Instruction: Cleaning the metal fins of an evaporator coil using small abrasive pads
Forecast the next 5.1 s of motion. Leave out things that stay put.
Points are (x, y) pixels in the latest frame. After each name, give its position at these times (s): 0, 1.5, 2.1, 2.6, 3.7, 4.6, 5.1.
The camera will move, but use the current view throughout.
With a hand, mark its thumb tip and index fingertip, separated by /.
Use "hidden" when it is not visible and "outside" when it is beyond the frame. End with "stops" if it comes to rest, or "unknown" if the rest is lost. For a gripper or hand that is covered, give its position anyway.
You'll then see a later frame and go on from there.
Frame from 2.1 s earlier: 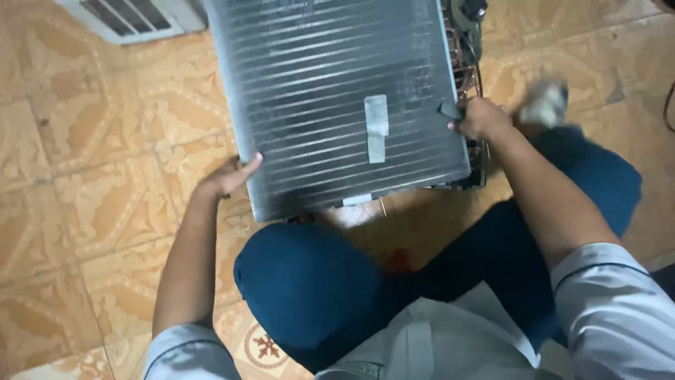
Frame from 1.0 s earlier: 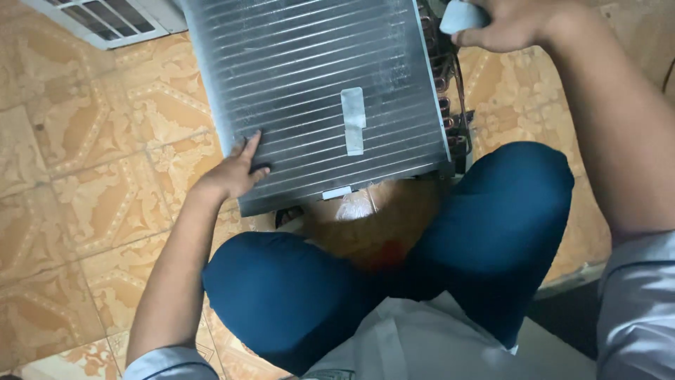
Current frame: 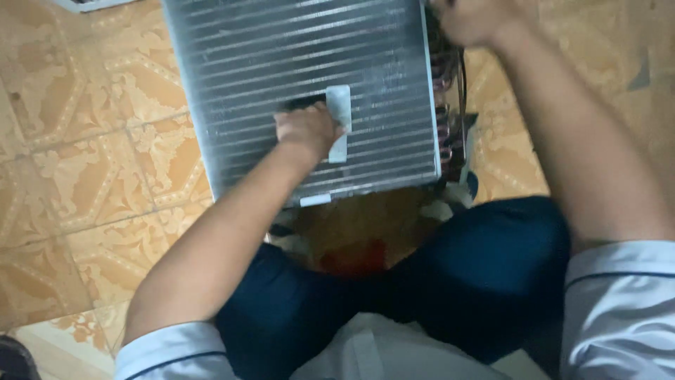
gray abrasive pad with white band: hidden (444, 66) (433, 51) (442, 24) (443, 55) stops
creased gray abrasive pad: (339, 123) (331, 130) (334, 135) (349, 50) (326, 43) (347, 36) (364, 44)
left hand: (340, 128)/(317, 120) (335, 131)/(301, 140) (328, 144)/(314, 143) (344, 79)/(341, 74) (308, 30)/(314, 31) (350, 37)/(351, 42) (375, 60)/(370, 36)
right hand: (439, 24)/(434, 18) (447, 71)/(451, 65) (429, 58)/(431, 48) (428, 42)/(425, 56) (414, 65)/(428, 29) (417, 66)/(419, 27) (419, 56)/(426, 27)

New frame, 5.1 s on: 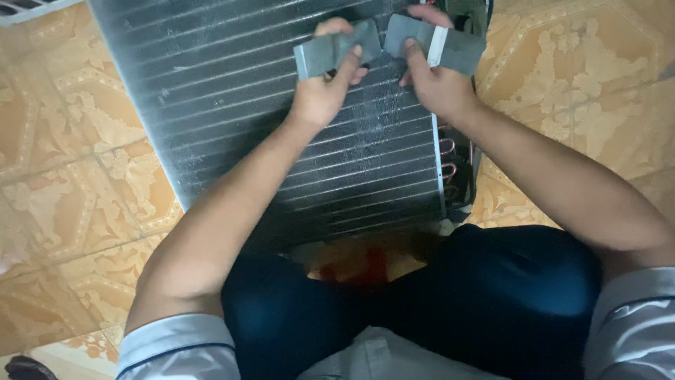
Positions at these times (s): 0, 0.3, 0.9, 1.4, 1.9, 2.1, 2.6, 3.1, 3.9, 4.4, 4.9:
gray abrasive pad with white band: (436, 45) (422, 51) (420, 56) (416, 51) (410, 53) (411, 55) (411, 57) (410, 54) (407, 61) stops
left hand: (357, 55)/(349, 29) (353, 51)/(347, 13) (354, 61)/(350, 40) stops
right hand: (409, 44)/(414, 12) (404, 49)/(402, 16) (398, 59)/(397, 25) (393, 56)/(393, 18) (391, 60)/(388, 21) (391, 60)/(389, 24) (390, 61)/(389, 24) (390, 60)/(388, 22) (388, 66)/(386, 29) (388, 65)/(390, 25) (386, 58)/(385, 28)

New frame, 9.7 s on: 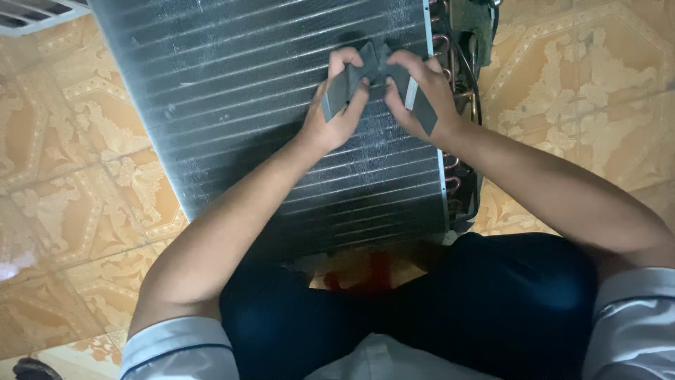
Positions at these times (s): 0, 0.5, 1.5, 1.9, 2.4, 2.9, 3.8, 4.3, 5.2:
gray abrasive pad with white band: (409, 91) (415, 87) (411, 89) (413, 87) (423, 80) (413, 86) (424, 85) (422, 80) (420, 78)
right hand: (391, 85)/(389, 61) (396, 83)/(399, 53) (390, 85)/(389, 57) (392, 83)/(391, 58) (402, 74)/(403, 49) (394, 82)/(393, 56) (402, 76)/(403, 53) stops

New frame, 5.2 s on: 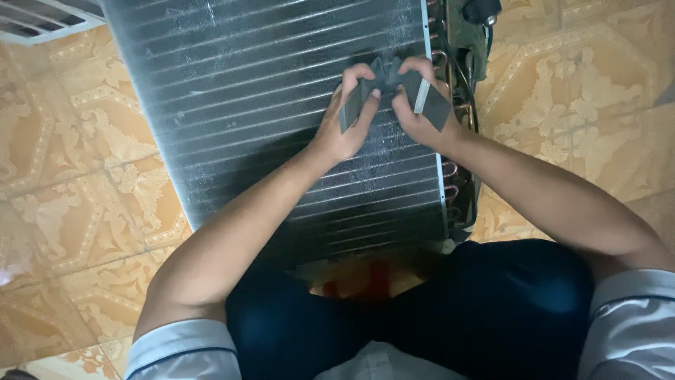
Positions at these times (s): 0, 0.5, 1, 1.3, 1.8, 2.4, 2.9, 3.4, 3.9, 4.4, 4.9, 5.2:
gray abrasive pad with white band: (421, 96) (419, 96) (419, 98) (419, 98) (428, 93) (445, 82) (446, 89) (458, 87) (458, 89) (456, 92) (440, 93) (450, 94)
creased gray abrasive pad: (359, 98) (358, 98) (359, 98) (358, 98) (358, 98) (340, 92) (337, 92) (338, 95) (340, 97) (339, 98) (340, 101) (336, 93)
left hand: (374, 96)/(373, 79) (371, 99)/(372, 80) (373, 98)/(372, 80) (371, 100)/(371, 81) (373, 99)/(370, 78) (357, 96)/(350, 75) (357, 94)/(350, 78) (357, 96)/(352, 80) (358, 100)/(355, 82) (356, 101)/(353, 83) (360, 101)/(356, 83) (355, 95)/(349, 77)
right hand: (400, 91)/(403, 69) (402, 92)/(403, 71) (400, 93)/(401, 71) (399, 92)/(400, 71) (402, 89)/(406, 67) (418, 78)/(425, 53) (409, 72)/(419, 57) (422, 72)/(432, 60) (428, 71)/(435, 58) (424, 78)/(431, 62) (410, 80)/(415, 62) (417, 82)/(424, 64)

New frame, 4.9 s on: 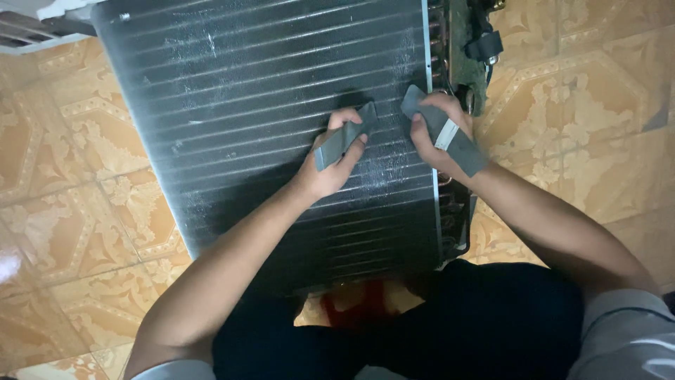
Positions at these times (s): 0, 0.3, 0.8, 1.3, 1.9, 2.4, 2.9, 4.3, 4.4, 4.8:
gray abrasive pad with white band: (444, 132) (455, 134) (464, 120) (468, 109) (534, 148) (500, 156) (476, 160) (460, 155) (460, 154) (459, 149)
creased gray abrasive pad: (344, 137) (339, 130) (321, 136) (314, 140) (356, 112) (386, 92) (405, 107) stops
left hand: (363, 138)/(361, 121) (359, 132)/(354, 115) (330, 134)/(337, 124) (306, 131)/(336, 101) (392, 73)/(392, 61) (388, 82)/(386, 67) (411, 116)/(429, 104) (394, 132)/(390, 118) stops
right hand: (414, 116)/(420, 100) (422, 119)/(430, 103) (443, 123)/(433, 94) (452, 118)/(454, 95) (548, 143)/(555, 146) (516, 152)/(529, 137) (488, 168)/(498, 142) (472, 167)/(485, 153) (473, 166)/(487, 151) (472, 160)/(486, 150)

